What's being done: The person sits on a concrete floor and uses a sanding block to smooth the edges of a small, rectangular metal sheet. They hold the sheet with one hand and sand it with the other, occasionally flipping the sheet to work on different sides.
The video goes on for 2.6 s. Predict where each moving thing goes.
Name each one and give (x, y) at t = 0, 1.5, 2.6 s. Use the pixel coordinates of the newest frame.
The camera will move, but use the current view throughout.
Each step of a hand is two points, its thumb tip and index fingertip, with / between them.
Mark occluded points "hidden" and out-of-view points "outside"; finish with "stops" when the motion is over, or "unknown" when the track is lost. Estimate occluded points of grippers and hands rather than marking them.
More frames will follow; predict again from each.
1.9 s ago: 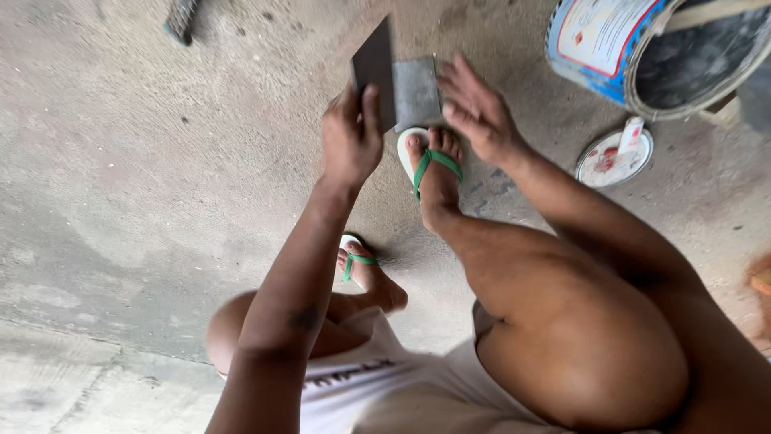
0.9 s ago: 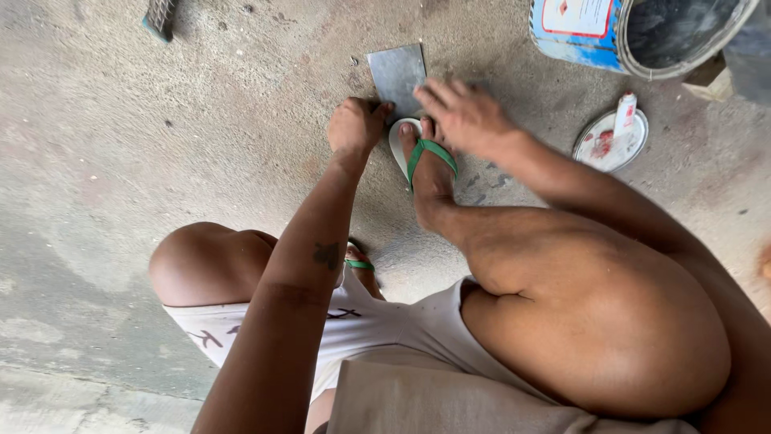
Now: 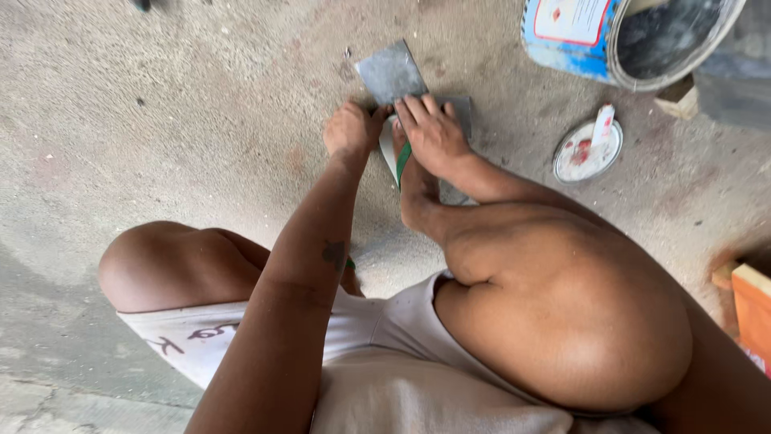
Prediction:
thin gray metal sheet: (392, 76) (388, 89) (357, 82)
thin gray metal sheet: (446, 119) (431, 126) (410, 75)
left hand: (393, 107)/(357, 113) (373, 123)/(350, 123) (362, 116)/(351, 115)
right hand: (411, 126)/(402, 95) (396, 134)/(383, 108) (354, 91)/(349, 59)

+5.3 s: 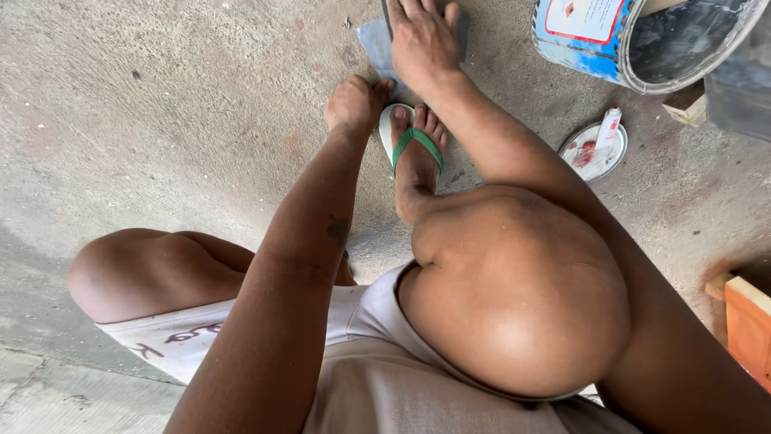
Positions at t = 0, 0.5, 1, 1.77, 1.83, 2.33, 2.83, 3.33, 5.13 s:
thin gray metal sheet: (385, 51) (378, 45) (357, 18) (346, 37) (345, 39) (307, 21) (349, 45) (358, 47) (344, 49)
thin gray metal sheet: (441, 31) (433, 31) (477, 40) (497, 77) (496, 77) (489, 81) (531, 106) hidden (408, 20)
left hand: (394, 77)/(360, 87) (383, 82)/(364, 83) (361, 41)/(351, 34) unknown
right hand: (411, 34)/outside (389, 36)/(379, 2) (474, 33)/(471, 23) (495, 66)/(495, 49) (492, 69)/(496, 51) (495, 64)/(489, 59) (538, 99)/(533, 105) (423, 68)/(413, 62) (369, 32)/(351, 3)

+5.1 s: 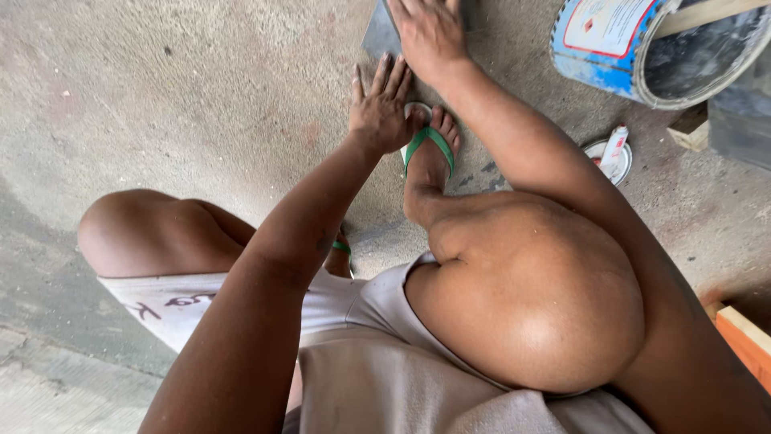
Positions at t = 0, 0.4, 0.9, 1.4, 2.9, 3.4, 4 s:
thin gray metal sheet: (385, 34) (396, 45) (390, 39) (395, 41) (403, 51) (397, 53) (401, 61)
thin gray metal sheet: (448, 12) (458, 61) (430, 47) (434, 58) hidden hidden hidden
left hand: (423, 109)/(408, 65) (412, 126)/(409, 92) (409, 134)/(413, 99) (411, 146)/(414, 107) (410, 147)/(408, 119) (406, 151)/(410, 108) (405, 152)/(419, 112)
right hand: (409, 21)/outside (426, 74)/(411, 46) (387, 64)/(376, 35) (399, 71)/(386, 50) (408, 110)/(380, 95) (419, 94)/(397, 76) (440, 102)/(419, 85)

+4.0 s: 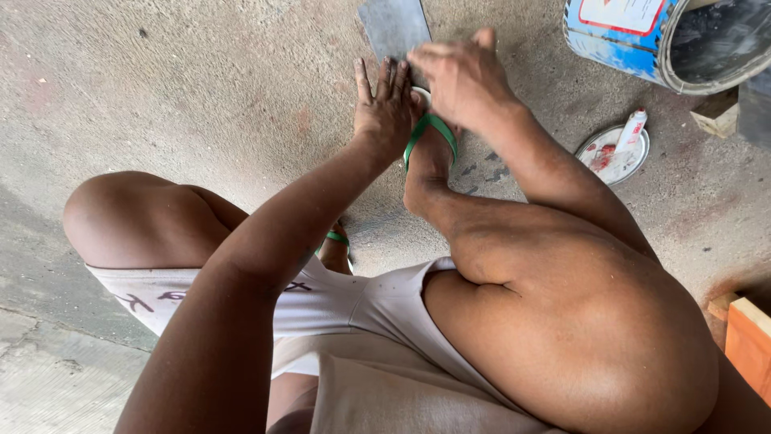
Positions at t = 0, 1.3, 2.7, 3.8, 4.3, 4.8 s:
thin gray metal sheet: (395, 29) (395, 35) (406, 67) outside outside (415, 10)
thin gray metal sheet: hidden hidden (458, 79) hidden (473, 65) outside
left hand: (399, 128)/(414, 85) (405, 132)/(416, 88) (397, 76)/(394, 98) (403, 29)/outside (404, 45)/outside (400, 50)/outside
right hand: (435, 73)/(414, 54) (430, 78)/(417, 57) (442, 88)/(437, 55) (479, 30)/outside (425, 85)/(428, 40) outside

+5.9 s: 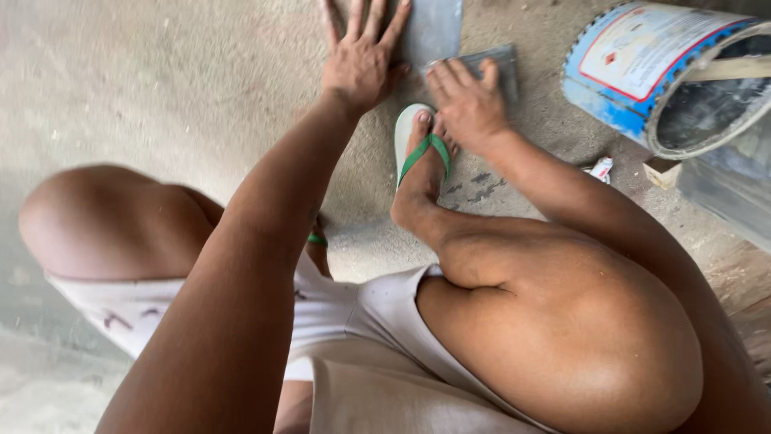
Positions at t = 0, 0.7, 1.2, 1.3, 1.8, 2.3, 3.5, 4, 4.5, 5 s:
thin gray metal sheet: (429, 29) (445, 15) (406, 21) (399, 27) outside (424, 37) (410, 45) (408, 23) (379, 51) (441, 108)
thin gray metal sheet: (477, 80) (474, 75) (470, 19) (462, 24) (461, 5) hidden (469, 79) (471, 37) (540, 15) (577, 106)
left hand: (407, 67)/outside (406, 66)/outside (409, 65)/outside (408, 70)/outside (381, 31)/outside (393, 47)/outside (398, 60)/(401, 89) (403, 62)/(399, 82) (367, 61)/(352, 57) (423, 128)/(431, 26)
right hand: (443, 103)/(430, 70) (438, 93)/(429, 57) (419, 31)/outside (419, 26)/outside (412, 19)/outside outside (444, 73)/(440, 46) (421, 49)/(423, 11) outside/(537, 2) (671, 15)/outside

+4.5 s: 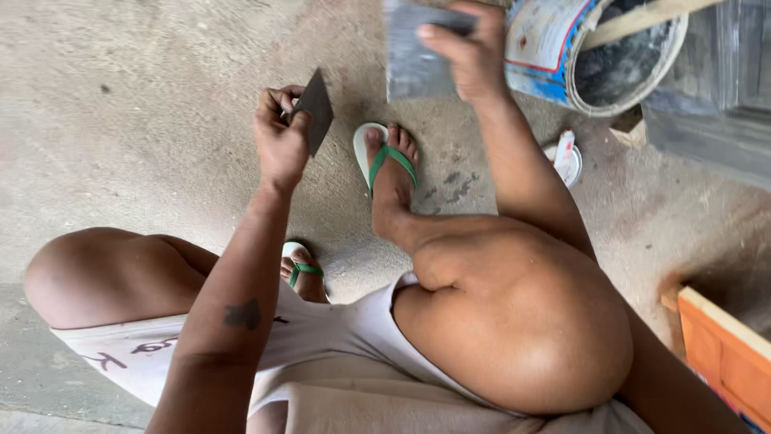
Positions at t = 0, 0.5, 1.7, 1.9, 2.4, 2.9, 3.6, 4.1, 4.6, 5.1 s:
thin gray metal sheet: (313, 111) (361, 137) (436, 132) (382, 99) (332, 100) (308, 73) (285, 67) (356, 130) (324, 125) (313, 137)
thin gray metal sheet: (424, 51) (471, 107) (499, 95) (485, 91) (450, 80) (453, 70) (412, 147) (425, 175) (410, 161) (428, 104)
left hand: (306, 121)/(292, 121) (349, 156)/(334, 80) (441, 95)/(433, 93) (366, 77)/(359, 79) (303, 92)/(304, 72) (256, 78)/(258, 52) (235, 60)/(237, 37) (338, 83)/(342, 88) (308, 88)/(320, 82) (278, 101)/(295, 103)
right hand: (414, 39)/(418, 43) (507, 24)/(407, 15) (500, 60)/(464, 10) (392, 92)/(424, 26) (476, 77)/(479, 63) (491, 89)/(480, 83) (402, 155)/(391, 145) (468, 150)/(452, 151) (432, 155)/(412, 153) (392, 148)/(410, 150)

